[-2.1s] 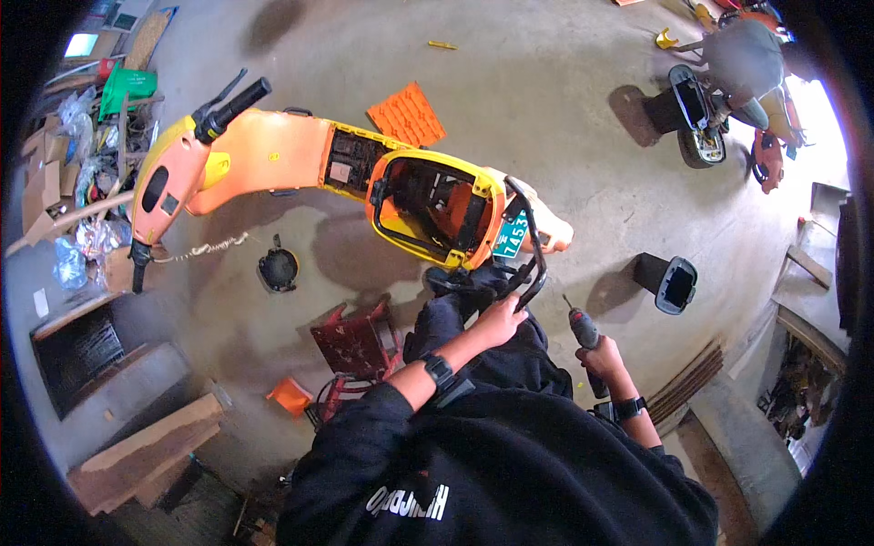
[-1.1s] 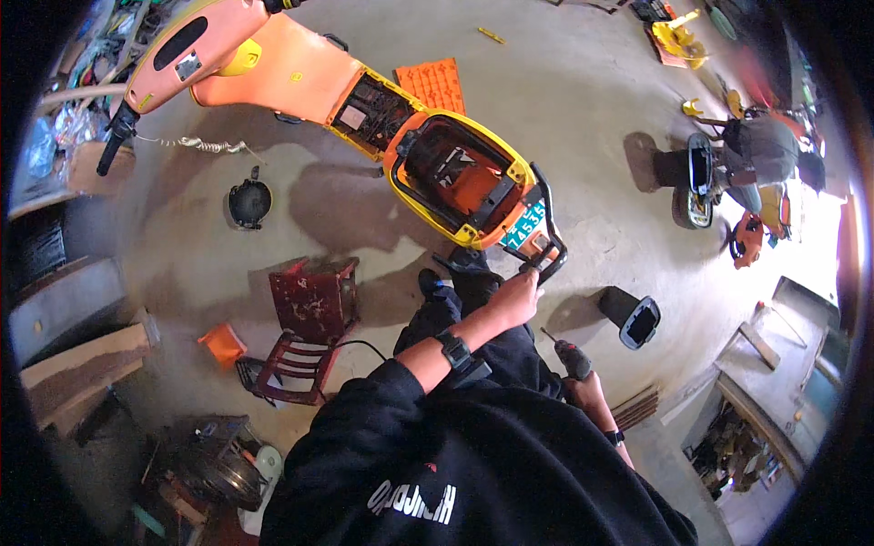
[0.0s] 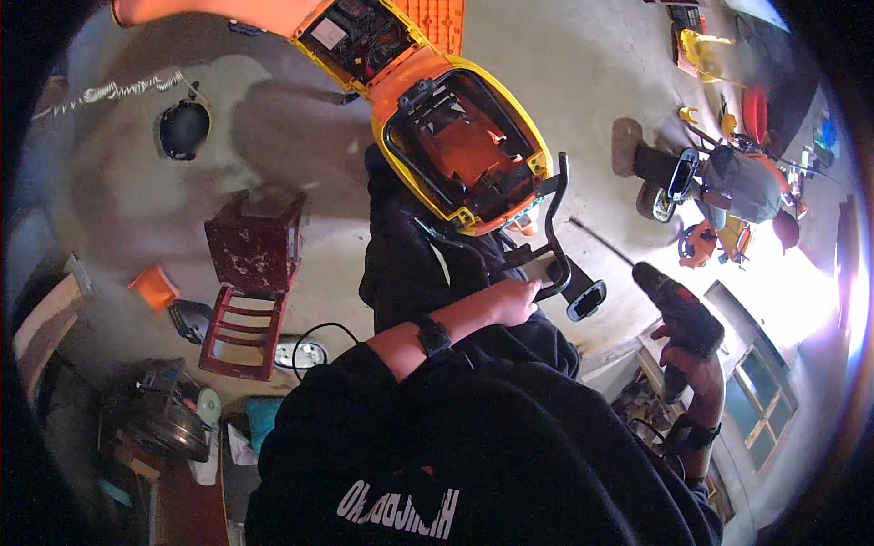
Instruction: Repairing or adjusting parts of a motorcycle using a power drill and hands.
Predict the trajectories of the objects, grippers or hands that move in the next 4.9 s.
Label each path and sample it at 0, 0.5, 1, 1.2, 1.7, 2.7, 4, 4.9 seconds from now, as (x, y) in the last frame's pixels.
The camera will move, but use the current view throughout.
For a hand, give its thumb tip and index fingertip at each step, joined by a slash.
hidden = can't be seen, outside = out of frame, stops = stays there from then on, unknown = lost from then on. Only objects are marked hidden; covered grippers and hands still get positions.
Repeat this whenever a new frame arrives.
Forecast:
cordless power drill: (686, 317) (667, 249) (666, 234) (663, 241) (660, 260) (646, 277) (610, 254) (622, 273)
long socket extension bit: (601, 242) (550, 215) (546, 207) (542, 207) (544, 213) (545, 218) (519, 203) (531, 215)
left hand: (533, 305)/(532, 286) (531, 291)/(533, 284) (487, 204)/(484, 201) (490, 198)/(490, 201) (486, 201)/(481, 200) (407, 156)/(397, 140) (411, 200)/(411, 218) (426, 204)/(434, 214)
right hand: (667, 355)/(669, 311) (668, 307)/(654, 256) (668, 287)/(654, 241) (662, 292)/(654, 234) (652, 303)/(644, 263) (642, 322)/(634, 289) (601, 297)/(590, 275) (610, 316)/(600, 287)

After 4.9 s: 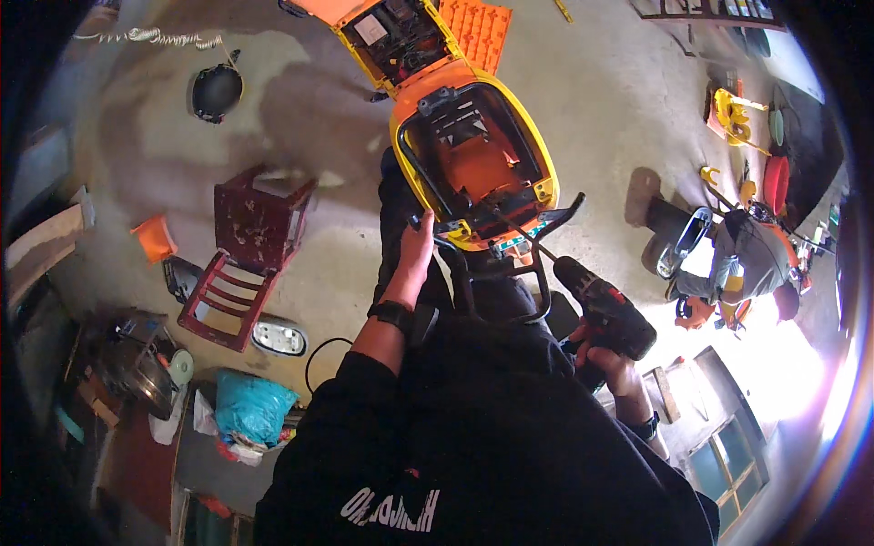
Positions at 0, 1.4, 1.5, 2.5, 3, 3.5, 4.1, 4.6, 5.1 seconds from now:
cordless power drill: (610, 311) (629, 286) (629, 284) (613, 253) (600, 257) (595, 256) (597, 261) (627, 292) (648, 378)
black tubular rear rack: (500, 272) (513, 279) (513, 279) (515, 284) (514, 284) (518, 288) (510, 277) (502, 275) (573, 262)
long socket extension bit: (527, 238) (532, 205) (532, 204) (514, 192) (503, 196) (502, 196) (501, 196) (541, 188) (641, 252)
left hand: (429, 210)/(435, 222) (438, 223)/(445, 233) (438, 223)/(445, 233) (434, 235)/(437, 250) (438, 242)/(436, 257) (437, 249)/(435, 257) (424, 233)/(419, 242) (529, 330)/(521, 312) (536, 280)/(518, 261)
right hand: (590, 353)/(585, 322) (612, 331)/(601, 295) (612, 330)/(601, 294) (601, 291)/(594, 268) (587, 295)/(577, 270) (583, 291)/(573, 270) (583, 295)/(571, 272) (608, 330)/(594, 294) (622, 405)/(624, 366)

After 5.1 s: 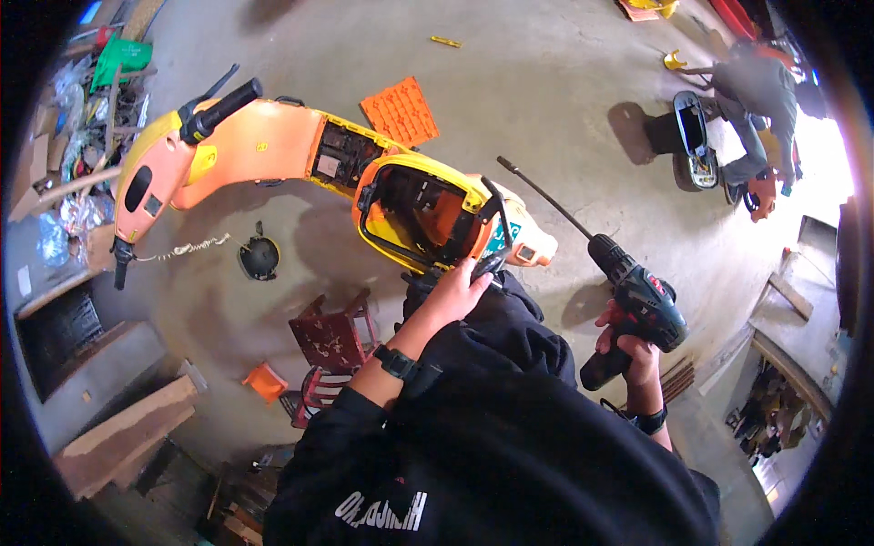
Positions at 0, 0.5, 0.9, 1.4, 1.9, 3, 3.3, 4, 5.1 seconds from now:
cordless power drill: (645, 300) (633, 343) (616, 352) (610, 367) (632, 359) (622, 367) (604, 381) (600, 391) (609, 354)
black tubular rear rack: (489, 246) (493, 257) (472, 260) (471, 257) (491, 261) (447, 245) (446, 241) (471, 238) (460, 235)
long socket extension bit: (544, 197) (578, 238) (569, 247) (550, 282) (568, 265) (548, 274) (523, 295) (517, 310) (514, 286)
left hand: (490, 276)/(476, 269) (485, 261)/(476, 273) (450, 234)/(435, 248) (452, 230)/(437, 243) (494, 266)/(484, 274) (418, 211)/(412, 214) (418, 202)/(409, 196) (443, 203)/(436, 197) (475, 264)/(454, 240)
right hand: (621, 342)/(614, 303) (611, 377)/(608, 342) (596, 378)/(592, 346) (593, 397)/(585, 367) (615, 386)/(605, 359) (604, 396)/(594, 370) (586, 412)/(580, 383) (580, 425)/(579, 395) (592, 392)/(584, 362)

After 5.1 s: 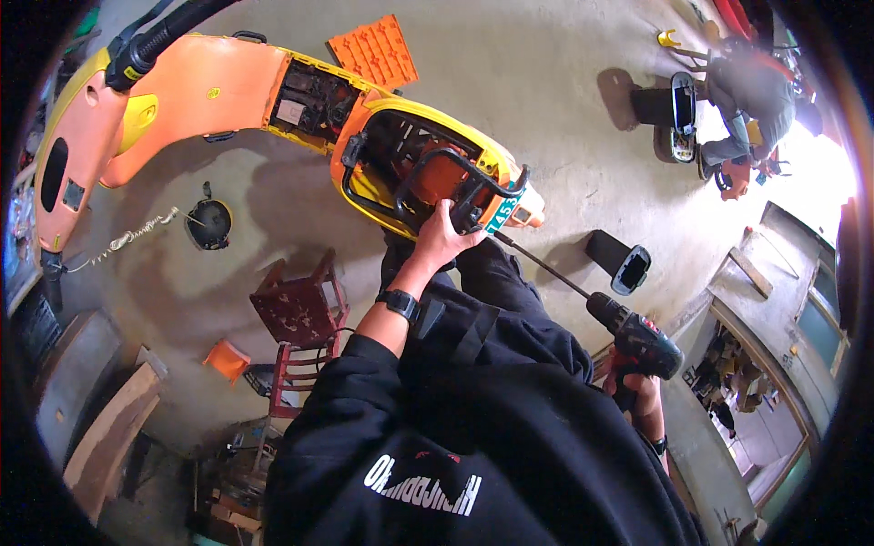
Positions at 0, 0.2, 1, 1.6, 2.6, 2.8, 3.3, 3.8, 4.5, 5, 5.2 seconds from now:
cordless power drill: (642, 343) (639, 341) (635, 336) (628, 335) (619, 324) (613, 324) (612, 336) (591, 333) (579, 336) stops
black tubular rear rack: (464, 198) (464, 202) (456, 198) (455, 198) (456, 198) (459, 196) (458, 199) (460, 223) (469, 196) (473, 184) (461, 181)
long socket extension bit: (541, 265) (537, 268) (538, 266) (534, 267) (522, 256) (529, 261) (547, 272) (531, 276) (539, 277) stops
left hand: (483, 232)/(455, 202) (482, 237)/(456, 204) (451, 216)/(450, 200) (450, 218)/(444, 193) (456, 218)/(441, 194) (470, 221)/(443, 198) (470, 231)/(444, 208) (484, 257)/(456, 235) (479, 219)/(453, 209) (467, 196)/(451, 187) (447, 190)/(441, 187)
right hand: (629, 381)/(614, 348) (627, 377)/(613, 351) (625, 375)/(609, 343) (618, 375)/(605, 341) (609, 366)/(600, 337) (604, 365)/(597, 332) (598, 373)/(593, 344) (584, 370)/(579, 345) (572, 366)/(567, 345) (571, 363)/(565, 342) (566, 362)/(561, 341)

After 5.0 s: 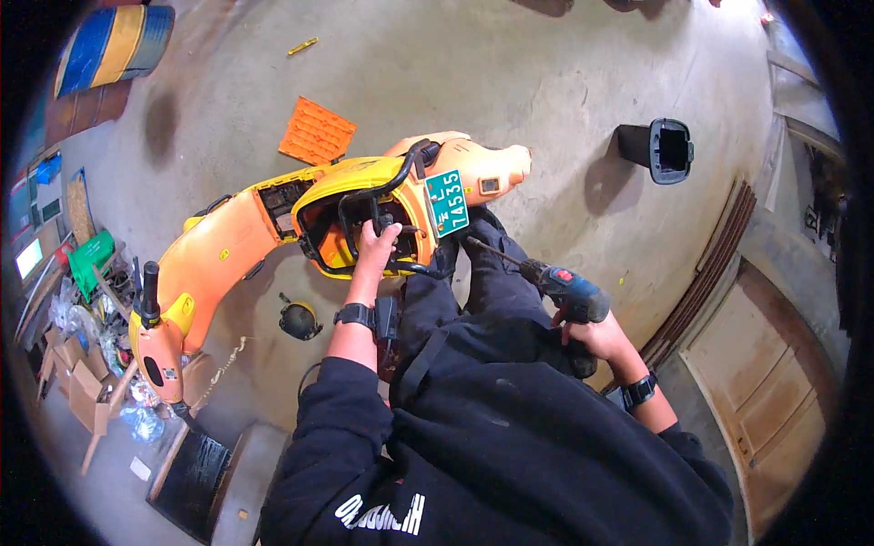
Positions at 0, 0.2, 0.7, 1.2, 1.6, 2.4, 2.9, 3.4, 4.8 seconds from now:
cordless power drill: (571, 292) (567, 291) (589, 294) (553, 297) (382, 417) (316, 470) (352, 424) (334, 473) (343, 387)
long socket extension bit: (493, 251) (488, 250) (493, 253) (377, 340) (341, 419) (245, 463) (205, 381) (241, 404) hidden
left hand: (398, 223)/(389, 221) (384, 227)/(384, 224) (379, 223)/(383, 221) (317, 313)/(338, 296) (321, 407)/(329, 412) (240, 456)/(263, 468) (235, 385)/(255, 411) (289, 417)/(291, 427) (325, 362)/(329, 369)
right hand: (572, 328)/(560, 305) (568, 328)/(556, 305) (588, 334)/(574, 306) (580, 361)/(534, 332) (416, 452)/(397, 420) (346, 465)/(324, 443) (357, 422)/(350, 393) (315, 474)/(311, 462) (358, 400)/(359, 383)

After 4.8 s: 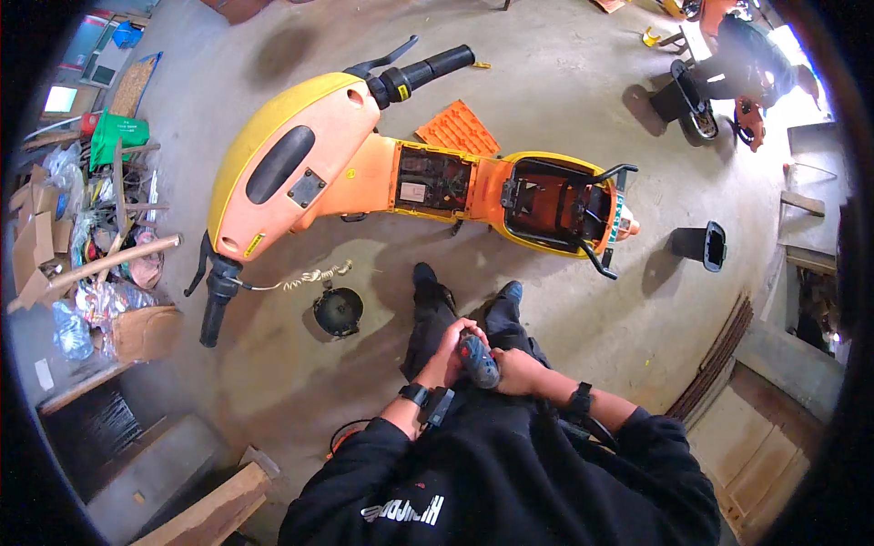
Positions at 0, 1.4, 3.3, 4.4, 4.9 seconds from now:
cordless power drill: (477, 359) (466, 281) (473, 309) (536, 293) (518, 321)
left hand: (473, 319)/(474, 329) (468, 260)/(473, 266) (460, 257)/(462, 253) (344, 295)/(347, 301) (348, 307)/(347, 319)
right hand: (490, 379)/(492, 361) (472, 297)/(474, 291) (478, 319)/(478, 316) (528, 312)/(534, 312) (513, 347)/(519, 340)

